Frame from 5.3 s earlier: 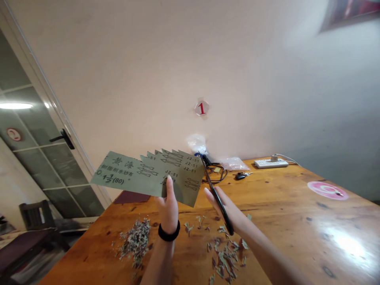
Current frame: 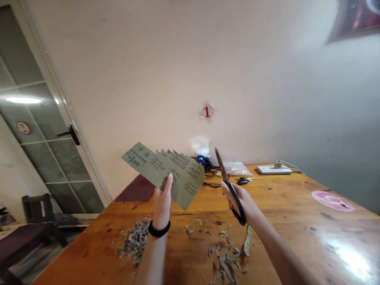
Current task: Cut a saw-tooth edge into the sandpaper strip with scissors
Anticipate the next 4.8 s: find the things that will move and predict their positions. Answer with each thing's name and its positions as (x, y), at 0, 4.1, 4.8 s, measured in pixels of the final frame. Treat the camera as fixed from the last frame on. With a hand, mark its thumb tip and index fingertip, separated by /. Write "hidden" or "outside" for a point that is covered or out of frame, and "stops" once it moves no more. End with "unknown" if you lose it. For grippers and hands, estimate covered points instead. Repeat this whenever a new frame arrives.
green printed sandpaper sheet: (167, 172) (152, 179) (149, 178)
large black-handled scissors: (228, 184) hidden (244, 182)
left hand: (170, 175)/(167, 170) (163, 183)/(163, 184) (166, 182)/(160, 181)

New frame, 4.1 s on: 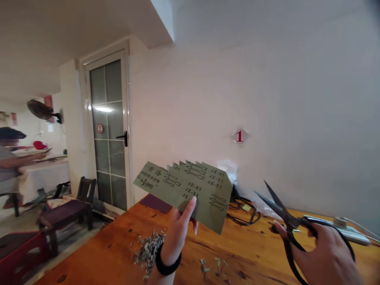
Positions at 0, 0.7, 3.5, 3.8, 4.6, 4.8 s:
large black-handled scissors: hidden (292, 227) hidden (226, 263) (221, 261) (224, 259)
left hand: (197, 197)/(195, 198) (201, 197)/(193, 194) (179, 192)/(178, 184) (181, 191)/(181, 186) stops

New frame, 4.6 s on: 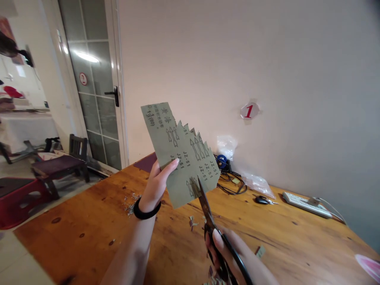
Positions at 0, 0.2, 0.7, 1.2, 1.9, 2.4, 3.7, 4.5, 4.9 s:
green printed sandpaper sheet: (181, 154) (181, 153) (182, 155) (183, 157) (186, 162) (184, 162) (185, 161) (185, 163) (187, 166)
large black-handled scissors: (213, 227) (215, 226) (215, 227) (213, 229) (209, 231) (208, 231) (205, 233) (203, 236) (203, 236)
left hand: (178, 159)/(179, 152) (179, 159)/(179, 152) (178, 159)/(178, 153) (179, 159)/(179, 155) (181, 162)/(183, 157) (178, 161)/(180, 157) (178, 163)/(180, 159) (178, 166)/(181, 161) (181, 165)/(184, 162)
right hand: (213, 232)/(208, 250) (214, 226)/(211, 250) (213, 228)/(209, 248) (209, 230)/(209, 247) (202, 234)/(207, 257) (200, 240)/(207, 253) (206, 251)/(202, 259) (200, 250)/(199, 262) (200, 257)/(203, 261)

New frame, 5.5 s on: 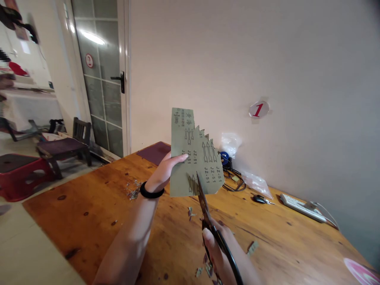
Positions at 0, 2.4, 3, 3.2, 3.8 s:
green printed sandpaper sheet: (192, 154) (206, 158) (203, 152) (198, 148) (194, 150)
large black-handled scissors: (208, 222) (220, 213) (218, 210) (222, 209) (228, 216)
left hand: (189, 156)/(191, 153) (199, 156)/(200, 159) (200, 152)/(198, 148) (194, 151)/(190, 144) (193, 159)/(188, 152)
right hand: (203, 224)/(199, 240) (225, 223)/(212, 230) (214, 213)/(204, 221) (218, 214)/(206, 219) (213, 228)/(210, 226)

